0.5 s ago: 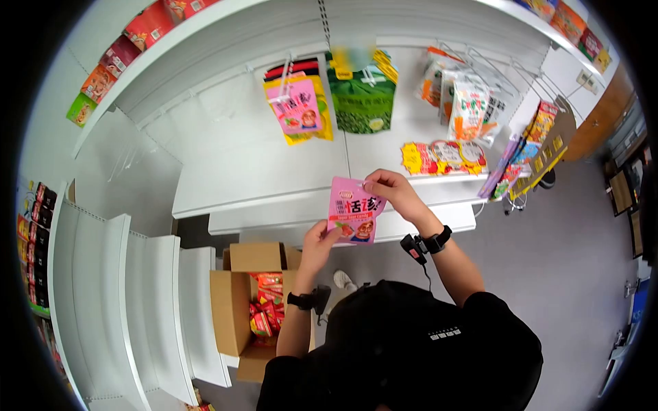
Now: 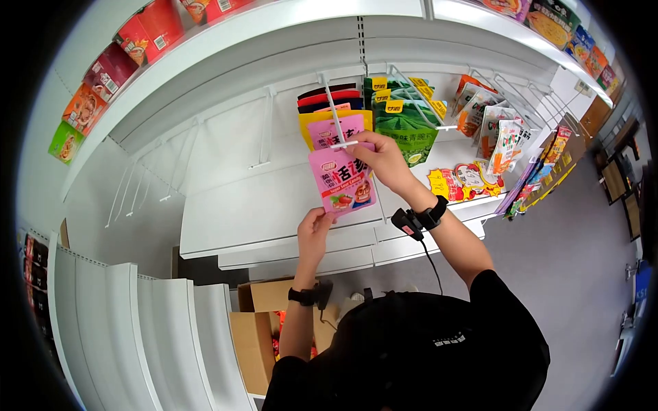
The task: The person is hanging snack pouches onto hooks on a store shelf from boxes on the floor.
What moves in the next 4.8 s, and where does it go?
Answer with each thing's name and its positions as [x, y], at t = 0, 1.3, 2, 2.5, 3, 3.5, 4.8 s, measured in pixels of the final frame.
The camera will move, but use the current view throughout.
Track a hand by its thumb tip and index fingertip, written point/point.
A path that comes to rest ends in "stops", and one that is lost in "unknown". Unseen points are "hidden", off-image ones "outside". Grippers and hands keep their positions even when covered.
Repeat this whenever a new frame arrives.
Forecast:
pink snack pouch: [343, 180] [338, 149] stops
left hand: [330, 215]/[332, 213] [326, 292]/[327, 290] [357, 406]/[357, 402] outside outside outside outside
right hand: [351, 151]/[347, 148] [388, 169]/[388, 160] [396, 296]/[393, 294] [352, 370]/[350, 367] [324, 358]/[324, 359] [294, 339]/[297, 341] [274, 367]/[274, 369]

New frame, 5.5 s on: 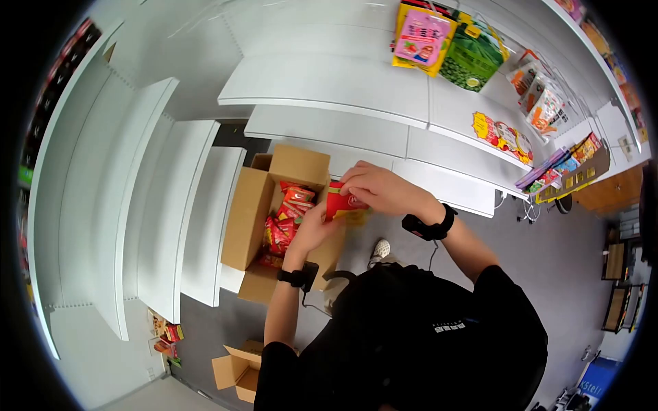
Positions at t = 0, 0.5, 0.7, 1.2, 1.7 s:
red snack bag with yellow sticks picture: [347, 201] [396, 140] [407, 137] [416, 150] [411, 141]
left hand: [344, 220]/[344, 202] [382, 153]/[380, 141] [394, 142]/[393, 132] [393, 130]/[389, 132] [372, 113]/[373, 117]
right hand: [354, 193]/[346, 190] [427, 168]/[416, 153] [432, 165]/[426, 157] [447, 166]/[440, 156] [452, 142]/[448, 146]

